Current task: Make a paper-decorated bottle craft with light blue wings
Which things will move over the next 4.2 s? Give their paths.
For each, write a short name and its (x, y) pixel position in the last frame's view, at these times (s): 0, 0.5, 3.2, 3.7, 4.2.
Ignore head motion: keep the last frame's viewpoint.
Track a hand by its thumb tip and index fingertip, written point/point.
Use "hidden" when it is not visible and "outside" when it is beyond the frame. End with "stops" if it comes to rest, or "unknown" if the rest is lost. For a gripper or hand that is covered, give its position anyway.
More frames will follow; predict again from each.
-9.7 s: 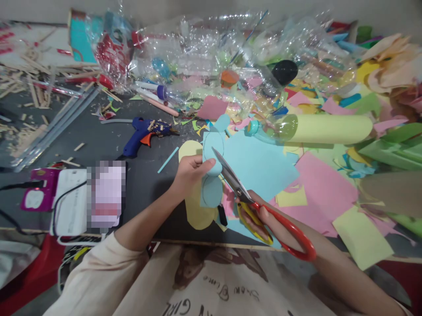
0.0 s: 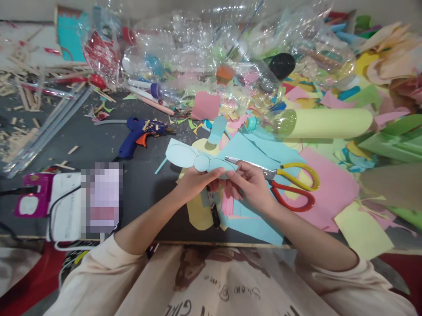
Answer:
scissors with red and yellow handles: (274, 176) (274, 176) hidden (250, 199) (249, 198)
light blue paper wing cutout: (202, 162) (187, 154) (188, 150) (190, 146) (191, 143)
left hand: (229, 169)/(218, 181) (216, 159)/(211, 169) (217, 159)/(214, 176) (215, 160)/(215, 173) (213, 157)/(211, 172)
right hand: (225, 169)/(236, 180) (284, 188)/(272, 170) unknown

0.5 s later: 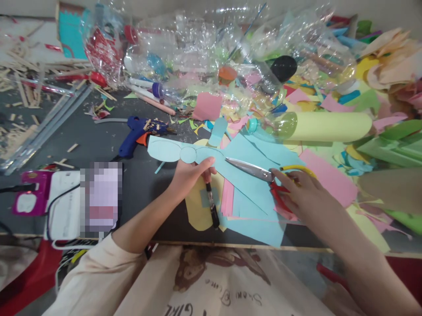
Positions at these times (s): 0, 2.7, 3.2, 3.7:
scissors with red and yellow handles: (274, 177) hidden (250, 200) (249, 199)
light blue paper wing cutout: (188, 154) (188, 151) (190, 147) (192, 143)

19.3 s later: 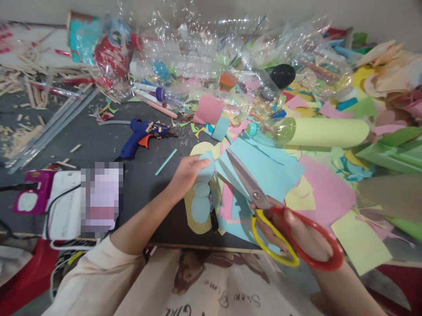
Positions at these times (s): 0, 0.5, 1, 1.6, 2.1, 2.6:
scissors with red and yellow handles: (265, 204) (291, 185) (292, 172) stops
light blue paper wing cutout: (202, 188) (202, 171) (209, 165) (212, 173) (219, 171) (223, 167)
left hand: (211, 161)/(209, 173) (205, 157)/(208, 152) (212, 153)/(201, 156) (221, 162)/(206, 165) (219, 161)/(207, 169) (180, 129)/(187, 147)
right hand: (283, 208)/(259, 221) (289, 198)/(284, 184) (302, 186)/(294, 170) (212, 188)/(212, 169) (217, 186)/(213, 167) (221, 183)/(222, 144)

